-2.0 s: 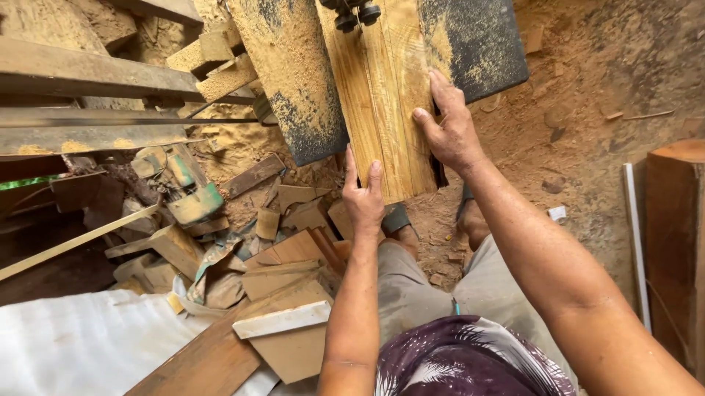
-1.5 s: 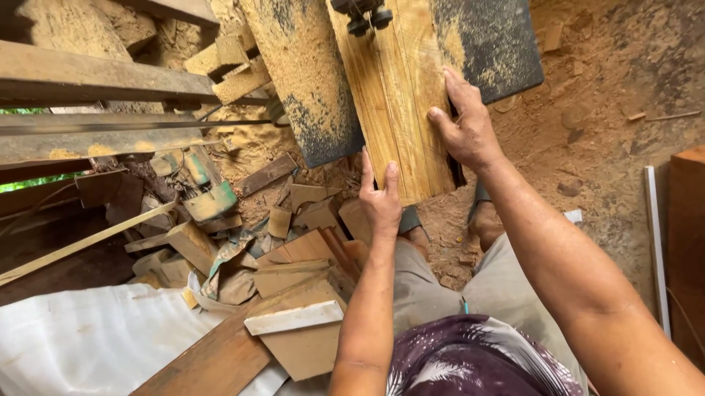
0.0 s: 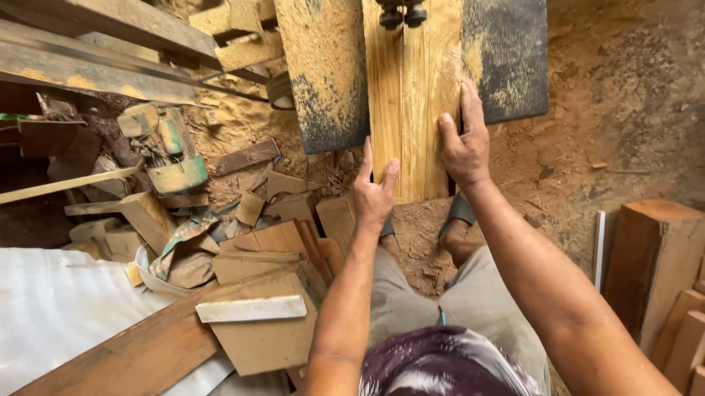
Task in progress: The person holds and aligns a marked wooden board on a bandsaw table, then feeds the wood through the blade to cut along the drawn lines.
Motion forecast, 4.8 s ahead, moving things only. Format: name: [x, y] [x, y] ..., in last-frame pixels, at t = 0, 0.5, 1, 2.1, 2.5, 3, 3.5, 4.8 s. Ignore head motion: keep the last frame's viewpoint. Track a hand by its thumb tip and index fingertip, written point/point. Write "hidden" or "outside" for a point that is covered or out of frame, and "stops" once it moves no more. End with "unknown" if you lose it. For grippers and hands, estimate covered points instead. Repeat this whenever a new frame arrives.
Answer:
marked yellowish wooden board: [413, 97] [408, 83] outside outside [405, 62] [410, 112] [411, 114] [412, 101]
left hand: [396, 160]/[365, 135] [393, 154]/[364, 130] [388, 149]/[362, 127] [388, 162]/[350, 123] [390, 195]/[380, 151] [402, 196]/[367, 139] [399, 191]/[368, 136] [392, 183]/[368, 126]
right hand: [446, 112]/[466, 75] [442, 106]/[463, 72] [535, 212]/[524, 208] outside [423, 213]/[451, 137] [429, 196]/[460, 115] [427, 193]/[458, 112] [420, 184]/[458, 100]

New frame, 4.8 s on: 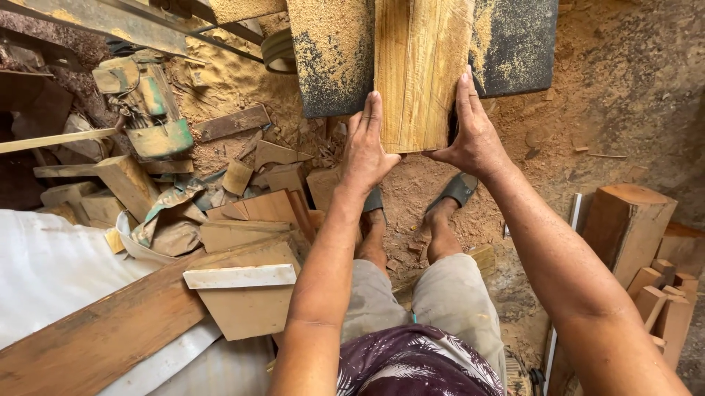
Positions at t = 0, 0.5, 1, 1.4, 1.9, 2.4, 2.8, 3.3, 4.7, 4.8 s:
marked yellowish wooden board: [420, 72] [419, 66] [421, 61] [420, 57] [422, 58] [421, 64] [417, 62] [417, 63] [416, 50] [416, 52]
left hand: [392, 155]/[374, 95] [393, 152]/[373, 90] [391, 148]/[374, 85] [390, 145]/[373, 81] [393, 142]/[373, 81] [392, 147]/[372, 81] [389, 145]/[372, 84] [385, 140]/[370, 76] [397, 137]/[374, 73] [396, 137]/[374, 73]
right hand: [420, 157]/[467, 73] [421, 155]/[467, 69] [422, 151]/[467, 64] [422, 146]/[468, 59] [417, 144]/[466, 61] [405, 147]/[456, 70] [402, 150]/[452, 76] [416, 143]/[445, 71] [426, 135]/[447, 66] [427, 135]/[448, 64]

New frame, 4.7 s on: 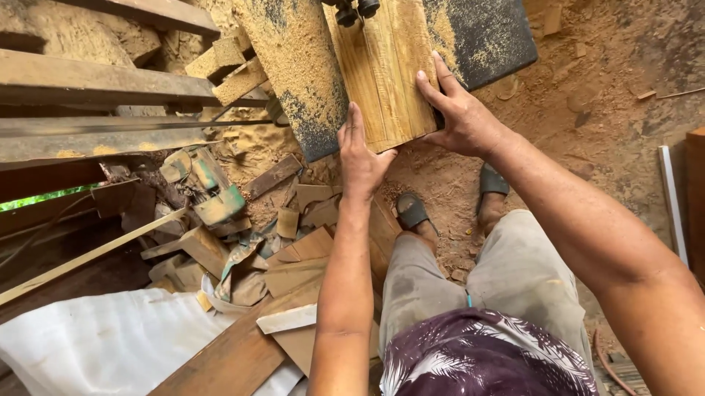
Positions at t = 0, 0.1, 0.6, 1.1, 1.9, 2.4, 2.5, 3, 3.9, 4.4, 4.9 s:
marked yellowish wooden board: [383, 68] [384, 71] [384, 70] [386, 67] [388, 64] [400, 59] [408, 78] [402, 75] [399, 61] stops
left hand: [397, 152]/[352, 103] [397, 152]/[351, 103] [397, 145]/[351, 95] [397, 142]/[352, 92] [397, 134]/[352, 82] [412, 133]/[352, 88] [417, 140]/[360, 98] [410, 135]/[354, 95] [409, 125]/[350, 83] [407, 121]/[349, 78] [408, 116]/[346, 75]
right hand: [421, 143]/[414, 74] [422, 142]/[415, 71] [421, 137]/[416, 66] [422, 133]/[415, 60] [424, 123]/[415, 49] [418, 67]/[445, 12] [420, 68]/[437, 18] [421, 61]/[437, 7] [414, 46]/outside [410, 42]/outside [407, 37]/outside

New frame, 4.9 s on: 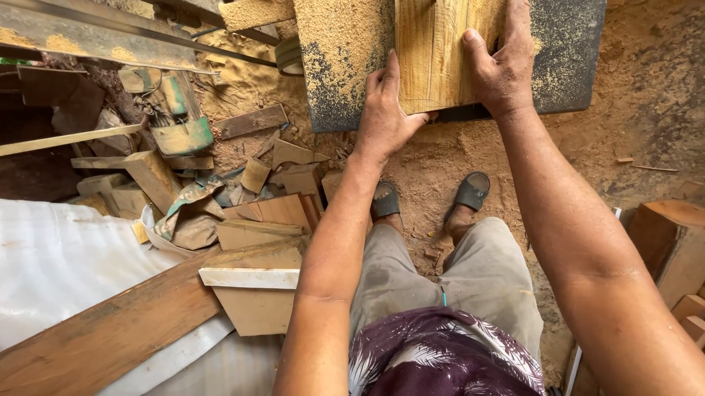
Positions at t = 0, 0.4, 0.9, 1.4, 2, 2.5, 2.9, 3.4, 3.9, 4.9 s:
marked yellowish wooden board: [445, 55] [447, 54] [447, 48] [447, 42] [446, 42] [444, 33] [448, 31] [451, 15] [451, 24] [447, 18]
left hand: [431, 118]/[386, 51] [427, 116]/[387, 46] [424, 113]/[389, 37] [422, 106]/[390, 30] [422, 101]/[389, 23] [421, 102]/[388, 26] [420, 101]/[390, 23] [416, 106]/[389, 26] [418, 99]/[390, 23] [420, 87]/[392, 4]
right hand: [468, 36]/outside [474, 32]/outside [472, 25]/outside [473, 19]/outside [474, 9]/outside [475, 17]/outside [477, 17]/outside [470, 19]/outside [476, 16]/outside outside

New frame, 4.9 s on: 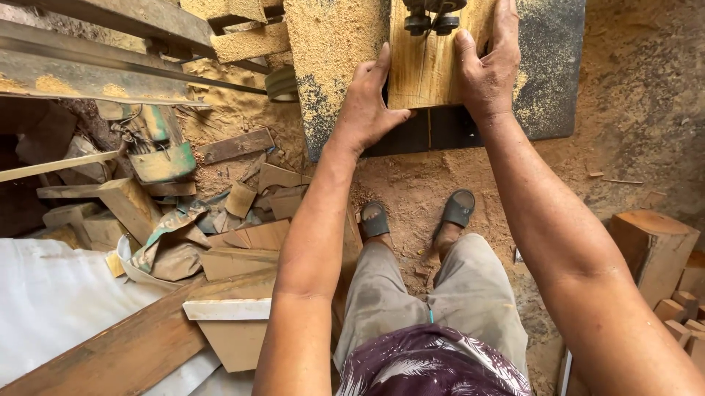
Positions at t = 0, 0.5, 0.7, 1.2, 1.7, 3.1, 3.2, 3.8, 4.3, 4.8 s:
marked yellowish wooden board: [437, 54] [437, 52] [438, 53] [437, 46] [439, 44] [440, 38] [438, 38] [439, 31] [438, 28] [439, 23]
left hand: [411, 116]/[386, 41] [412, 108]/[387, 33] [410, 109]/[387, 40] [411, 108]/[389, 31] [411, 102]/[393, 25] [403, 95]/[395, 14] [404, 94]/[395, 12] [407, 84]/outside [408, 78]/outside [410, 72]/outside
right hand: [462, 37]/outside [466, 30]/outside [470, 36]/outside [467, 28]/outside [472, 19]/outside [476, 11]/outside [477, 6]/outside outside outside outside

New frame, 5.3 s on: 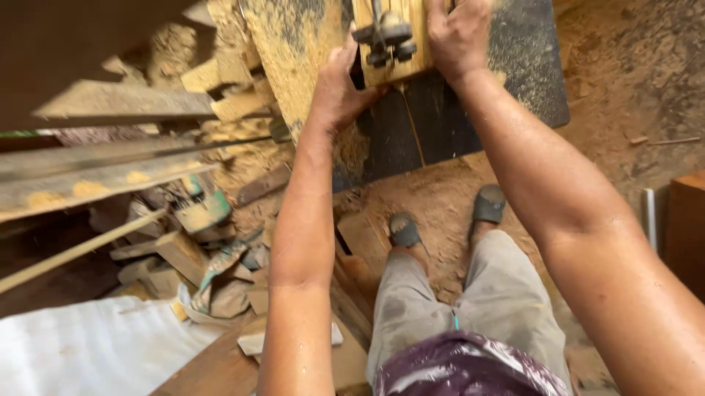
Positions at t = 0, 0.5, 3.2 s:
left hand: [385, 99]/[363, 34] [381, 100]/[373, 63] [298, 143]/[270, 110]

